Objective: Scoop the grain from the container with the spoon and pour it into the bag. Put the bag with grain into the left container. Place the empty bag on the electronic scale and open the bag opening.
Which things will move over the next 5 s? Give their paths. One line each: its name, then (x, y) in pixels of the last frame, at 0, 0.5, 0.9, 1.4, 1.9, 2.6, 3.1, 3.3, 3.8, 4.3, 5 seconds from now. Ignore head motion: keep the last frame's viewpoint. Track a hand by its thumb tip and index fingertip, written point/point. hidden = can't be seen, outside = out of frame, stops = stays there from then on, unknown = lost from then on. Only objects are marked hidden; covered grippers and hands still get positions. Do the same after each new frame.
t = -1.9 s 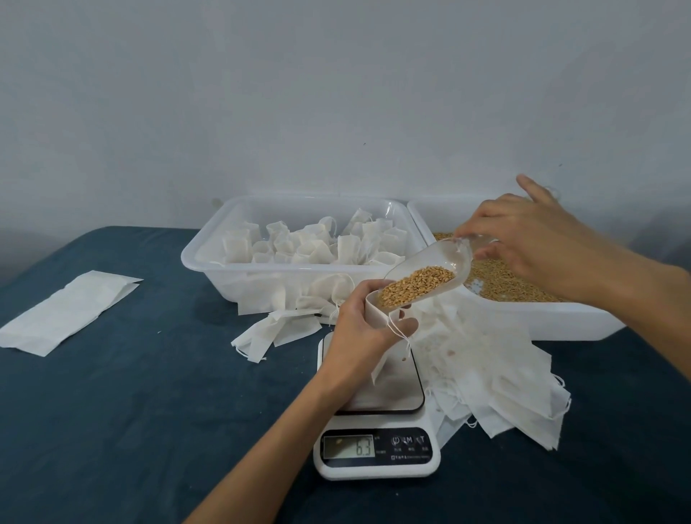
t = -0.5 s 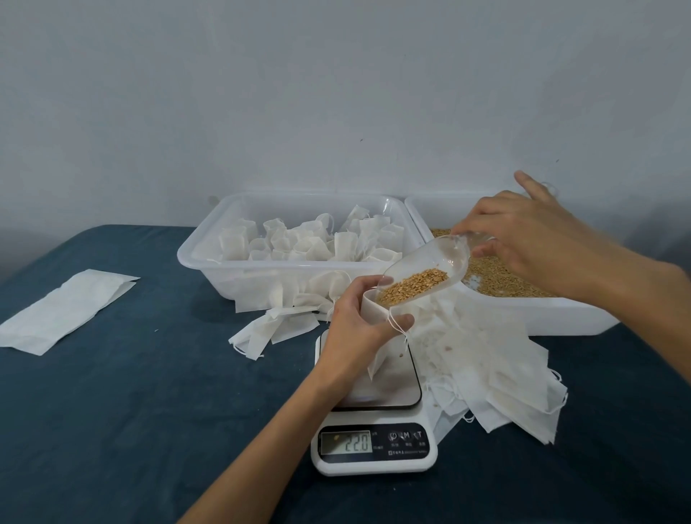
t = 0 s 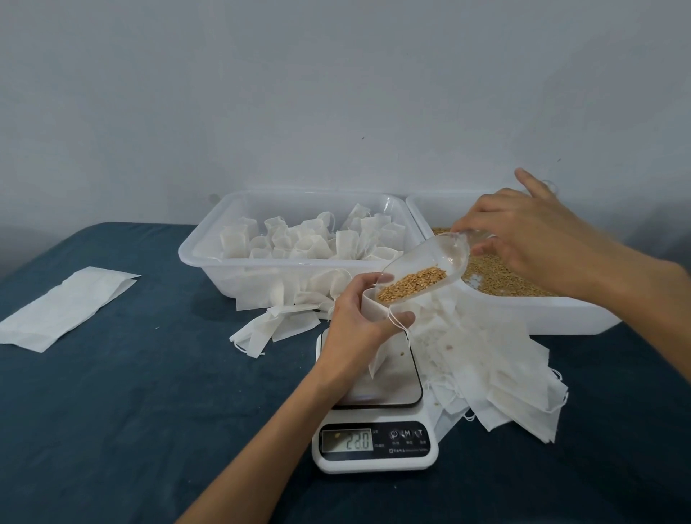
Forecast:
clear plastic scoop: (426, 271) (427, 272) (425, 276) (493, 269) (500, 279) stops
white drawstring bag: (380, 331) (381, 331) (381, 331) (384, 329) (384, 332) (262, 214) (243, 243) stops
white drawstring bag: (256, 332) (256, 332) (256, 332) (256, 332) (256, 332) (256, 332) (256, 332) (256, 332) (345, 318) (386, 299) (386, 297)
left hand: (412, 315)/(394, 276) (412, 316)/(393, 277) (410, 314)/(393, 279) (409, 314)/(393, 278) (397, 306)/(398, 291) (250, 188)/(268, 195) (247, 225)/(239, 217) (254, 296)/(242, 312) (327, 320)/(335, 314) (360, 310)/(380, 295) (353, 303)/(367, 289)
right hand: (479, 240)/(453, 223) (483, 240)/(455, 226) (466, 271)/(454, 261) (517, 287)/(526, 282) (490, 235)/(489, 240) (415, 293)/(409, 309) (418, 293)/(411, 306) (419, 291)/(413, 304) (399, 299)/(394, 303) (410, 295)/(400, 299) (408, 303)/(405, 306)

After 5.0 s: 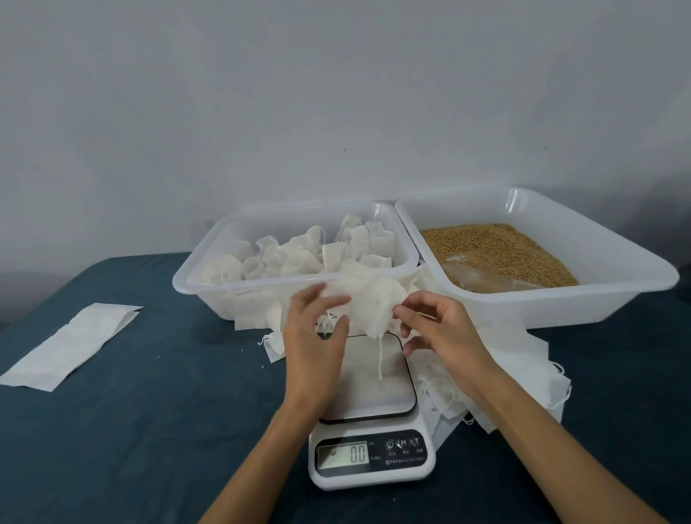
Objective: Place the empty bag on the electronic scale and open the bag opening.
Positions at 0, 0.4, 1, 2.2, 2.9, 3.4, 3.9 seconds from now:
white drawstring bag: (373, 306) (378, 340) (372, 338) (377, 328) (378, 312) (378, 311) (370, 315)
left hand: (342, 315)/(353, 300) (388, 328)/(383, 319) (375, 322)/(373, 310) (362, 320)/(372, 305) (353, 312)/(361, 300) (352, 309)/(360, 299) (347, 313)/(357, 299)
right hand: (395, 310)/(394, 313) (385, 319)/(383, 328) (373, 321)/(383, 318) (395, 306)/(400, 309) (402, 299)/(417, 322) (405, 293)/(407, 324) (380, 318)/(388, 333)

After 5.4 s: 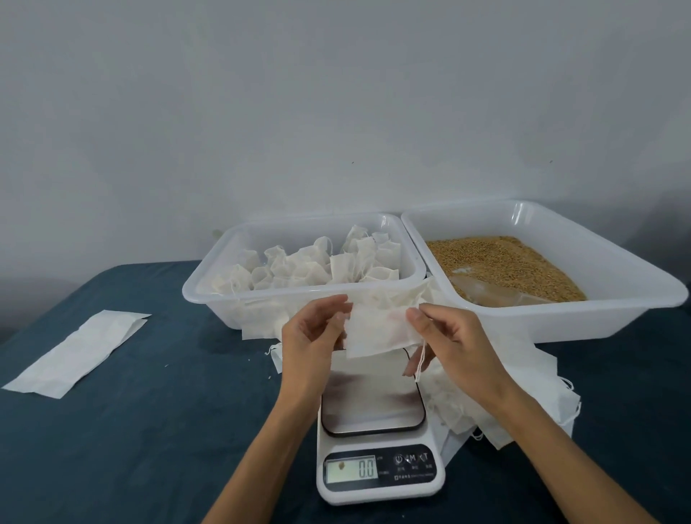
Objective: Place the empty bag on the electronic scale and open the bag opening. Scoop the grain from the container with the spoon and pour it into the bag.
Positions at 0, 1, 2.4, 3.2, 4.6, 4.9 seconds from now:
clear plastic scoop: (492, 292) hidden (530, 276) (495, 284) (441, 280) (424, 298)
white drawstring bag: (380, 324) (374, 368) (366, 350) stops
left hand: (343, 315)/(350, 299) (401, 354)/(402, 323) (395, 351)/(384, 319) (394, 352)/(384, 322) (401, 348)/(391, 325) (399, 351)/(388, 327)
right hand: (410, 308)/(411, 337) (341, 298)/(370, 352) (575, 275)/(572, 271) (540, 294)/(536, 290) (483, 287)/(471, 278) (473, 285)/(452, 271)

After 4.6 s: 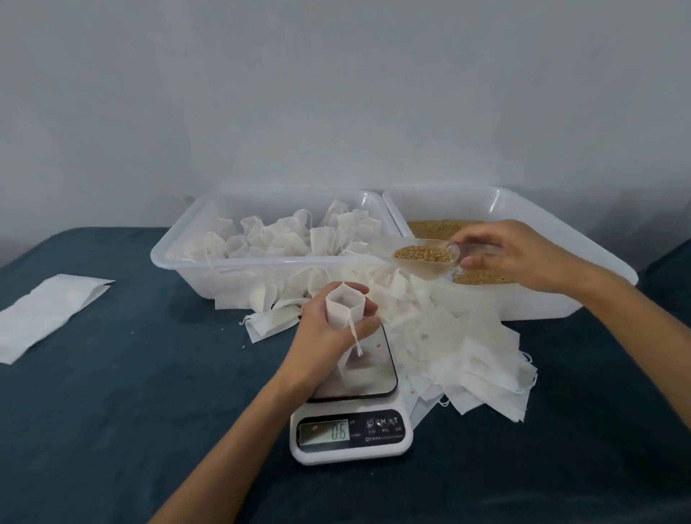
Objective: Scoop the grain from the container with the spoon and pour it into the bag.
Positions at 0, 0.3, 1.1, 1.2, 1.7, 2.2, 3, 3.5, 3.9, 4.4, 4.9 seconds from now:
clear plastic scoop: (419, 257) (401, 273) (390, 267) (390, 267) (384, 269) (383, 272) (384, 270) (384, 272) (384, 272) (384, 280) (473, 254)
white drawstring bag: (347, 322) (347, 321) (345, 328) (345, 329) (342, 331) (339, 334) (339, 334) (338, 333) (339, 333) (339, 334) (324, 306)
left hand: (377, 320)/(369, 298) (375, 323)/(366, 300) (380, 318)/(367, 290) (381, 317)/(366, 286) (383, 318)/(362, 285) (382, 317)/(361, 284) (380, 315)/(359, 282) (379, 314)/(358, 281) (378, 316)/(357, 283) (375, 314)/(356, 282) (324, 274)/(339, 268)
right hand: (458, 265)/(448, 256) (450, 262)/(431, 247) (445, 239)/(421, 227) (445, 238)/(421, 225) (443, 238)/(419, 228) (440, 239)/(416, 228) (439, 239)/(415, 226) (439, 239)/(415, 228) (439, 239)/(415, 227) (436, 263)/(418, 252) (505, 276)/(509, 266)

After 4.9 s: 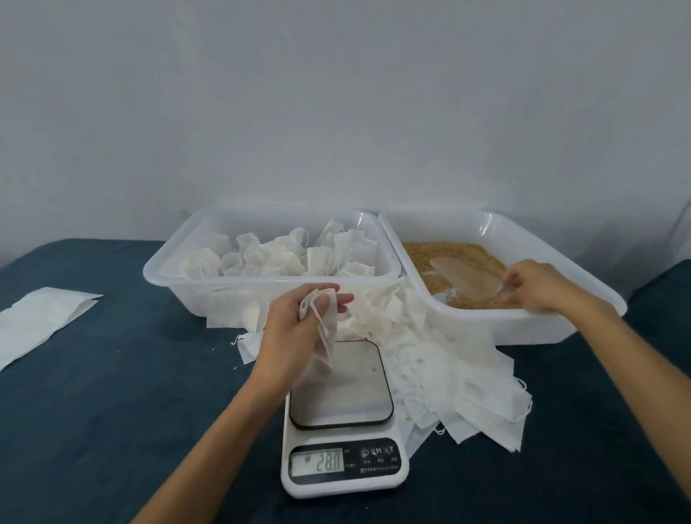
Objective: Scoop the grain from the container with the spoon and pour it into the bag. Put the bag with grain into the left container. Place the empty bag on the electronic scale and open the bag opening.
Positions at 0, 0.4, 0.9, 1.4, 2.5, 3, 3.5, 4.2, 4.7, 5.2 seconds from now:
clear plastic scoop: (468, 278) (463, 298) (471, 296) stops
white drawstring bag: (322, 330) (241, 237) (231, 256) (204, 263) stops
white drawstring bag: hidden hidden (270, 336) (277, 335) (362, 301) (356, 318) (350, 319) (314, 297) (358, 313) (361, 288)
small stack of white bags: (250, 347) (250, 347) (250, 347) (275, 342) (220, 349) stops
left hand: (322, 295)/(336, 290) (235, 224)/(246, 214) (222, 253)/(233, 242) (269, 337)/(263, 332) (349, 303)/(354, 306) (357, 320)/(363, 326) (349, 311)/(350, 324) (315, 287)/(316, 304) (349, 309)/(360, 306) (352, 306)/(362, 303)
right hand: (499, 300)/(503, 290) (497, 302)/(490, 296) (377, 286)/(373, 284) (356, 319)/(349, 317) (371, 299)/(372, 298) (353, 310)/(352, 300) (355, 312)/(355, 311) (375, 301)/(377, 297) (357, 311)/(375, 308) (371, 290)/(362, 301)

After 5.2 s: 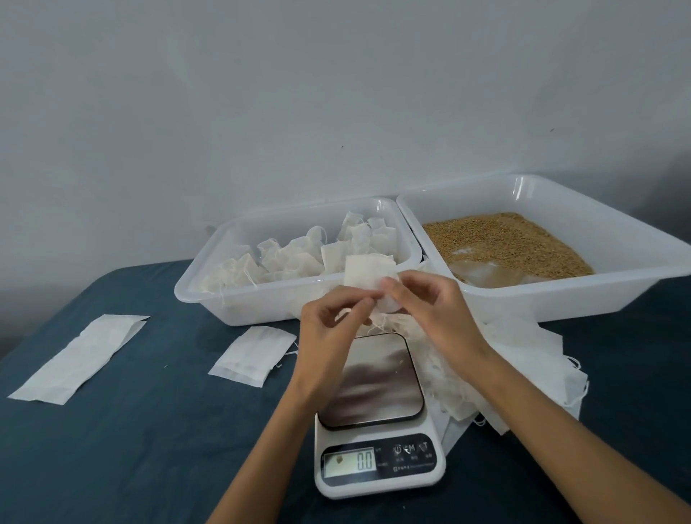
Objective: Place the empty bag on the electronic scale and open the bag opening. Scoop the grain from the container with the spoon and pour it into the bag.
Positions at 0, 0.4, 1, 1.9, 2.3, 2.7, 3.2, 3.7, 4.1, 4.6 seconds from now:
clear plastic scoop: (489, 274) (489, 274) (489, 274) (489, 274) (489, 274) (491, 273) (492, 272) (494, 271) (523, 235) (524, 256)
white drawstring bag: (370, 281) (361, 299) (369, 297) (376, 295) (375, 298) (387, 310) (377, 344) (377, 338) stops
left hand: (368, 300)/(378, 295) (353, 299)/(333, 277) (356, 299)/(363, 285) (344, 290)/(350, 279) (342, 293)/(348, 281) (405, 331)/(387, 277) (396, 336)/(397, 303) (407, 329)/(394, 306) (405, 325)/(392, 305) (402, 326)/(391, 304)
right hand: (384, 281)/(377, 294) (393, 276)/(388, 292) (390, 282)/(391, 291) (395, 275)/(394, 303) (399, 277)/(396, 310) (382, 262)/(388, 310) (328, 251)/(371, 324) (535, 280)/(530, 273) (546, 247)/(564, 252) (556, 268)/(564, 258)

